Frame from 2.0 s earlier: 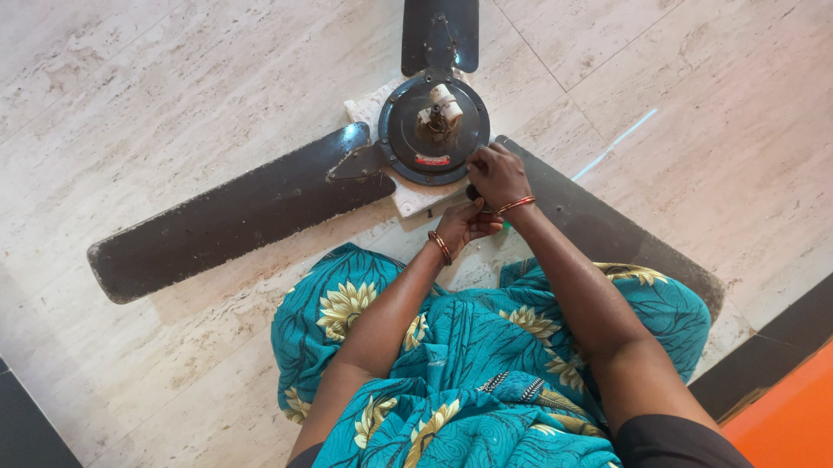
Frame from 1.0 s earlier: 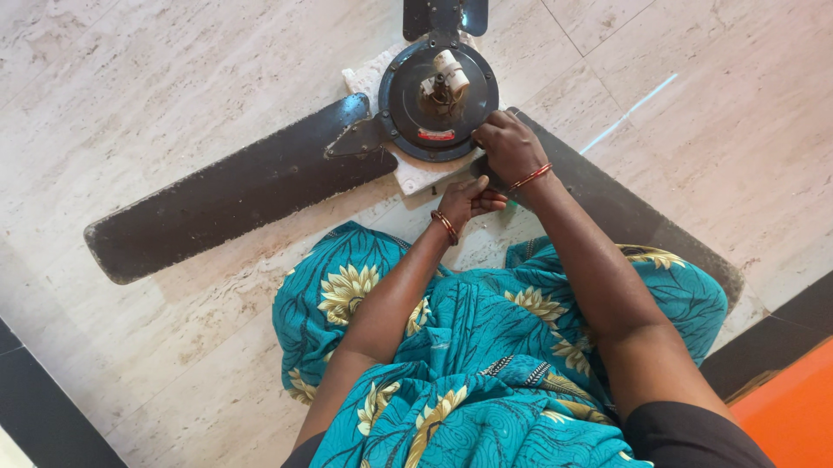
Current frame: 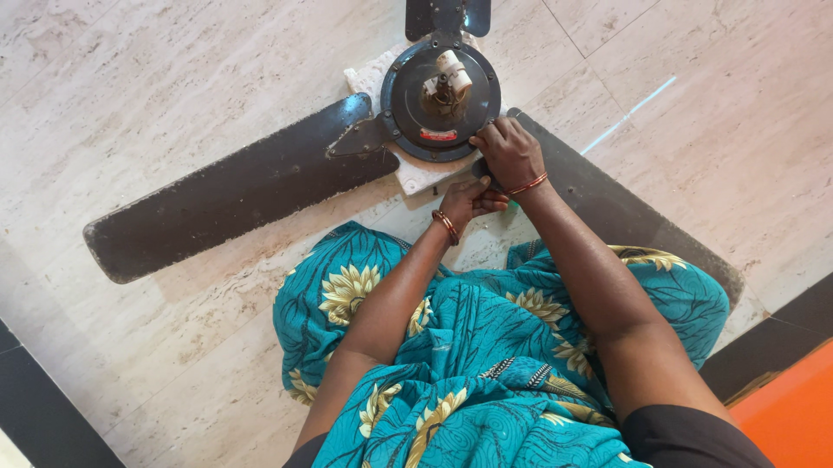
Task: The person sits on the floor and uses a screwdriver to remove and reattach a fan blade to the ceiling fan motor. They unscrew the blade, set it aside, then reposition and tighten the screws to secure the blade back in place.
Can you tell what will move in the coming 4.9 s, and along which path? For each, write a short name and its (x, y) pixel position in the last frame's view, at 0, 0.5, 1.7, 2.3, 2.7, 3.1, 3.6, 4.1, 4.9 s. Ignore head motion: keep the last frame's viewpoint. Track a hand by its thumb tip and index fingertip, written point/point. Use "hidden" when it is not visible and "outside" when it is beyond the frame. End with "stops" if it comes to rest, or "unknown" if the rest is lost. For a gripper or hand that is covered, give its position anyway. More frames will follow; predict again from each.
left hand: (485, 175)/(497, 189) (484, 175)/(495, 189) (484, 178)/(496, 191) (484, 177)/(496, 191) (484, 177)/(496, 192) (484, 175)/(496, 190) (405, 183)/(394, 181) (428, 182)/(428, 185) (429, 180)/(428, 186)
right hand: (473, 140)/(487, 138) (474, 142)/(485, 140) (481, 145)/(481, 134) (475, 142)/(485, 134) (475, 142)/(483, 138) (471, 142)/(483, 136) (472, 143)/(479, 131) (487, 135)/(491, 125) (485, 123)/(499, 118)

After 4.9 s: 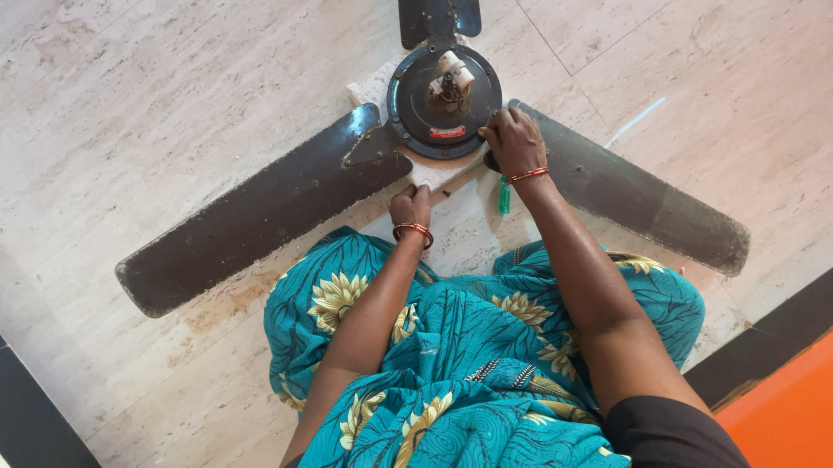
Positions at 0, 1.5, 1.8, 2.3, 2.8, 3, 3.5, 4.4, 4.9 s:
small dark screw: (445, 192) (445, 192) hidden hidden hidden hidden hidden (464, 140) (337, 1)
left hand: (424, 186)/(424, 192) (423, 184)/(419, 186) (428, 212)/(425, 185) outside unknown
right hand: (481, 131)/(494, 126) (479, 137)/(496, 138) (461, 197)/(459, 182) (475, 205)/(465, 189) (479, 215)/(475, 211) (482, 211)/(477, 208) (482, 216)/(478, 213) (520, 138)/(521, 129) (458, 31)/(460, 16)

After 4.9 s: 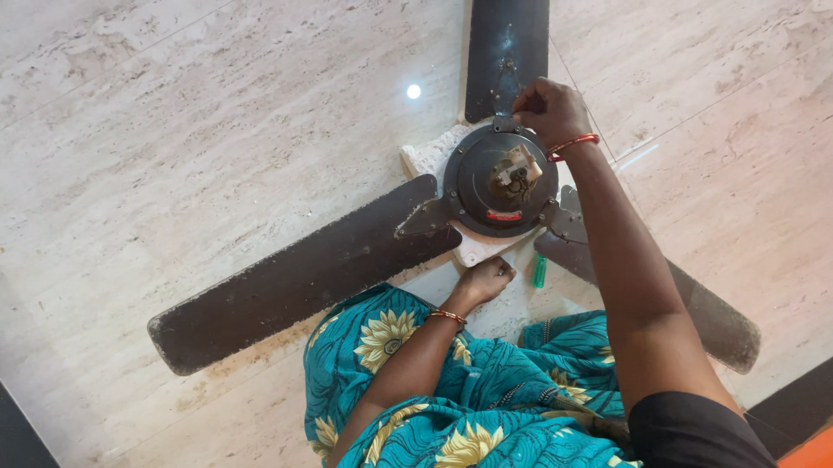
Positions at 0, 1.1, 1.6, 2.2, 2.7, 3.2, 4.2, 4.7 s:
right hand: (518, 118)/(523, 106) (500, 119)/(496, 117) (496, 116)/(497, 119) (492, 117)/(501, 117) (497, 117)/(504, 109) (490, 112)/(500, 113) (491, 114)/(499, 118) (492, 127)/(506, 122)

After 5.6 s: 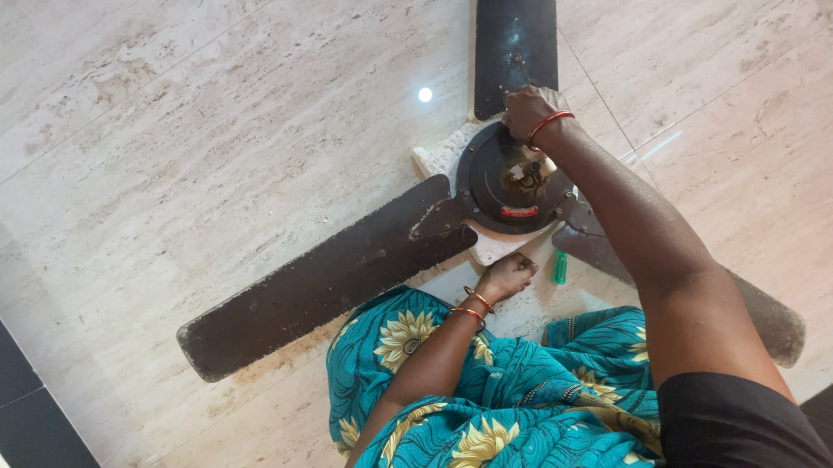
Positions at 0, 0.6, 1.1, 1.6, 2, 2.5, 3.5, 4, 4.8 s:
right hand: (507, 124)/(519, 119) (512, 125)/(513, 115) (506, 128)/(510, 116) (506, 123)/(505, 120) (507, 119)/(504, 127) (509, 113)/(503, 117) (510, 115)/(501, 115) (507, 118)/(500, 121) (502, 119)/(508, 120)

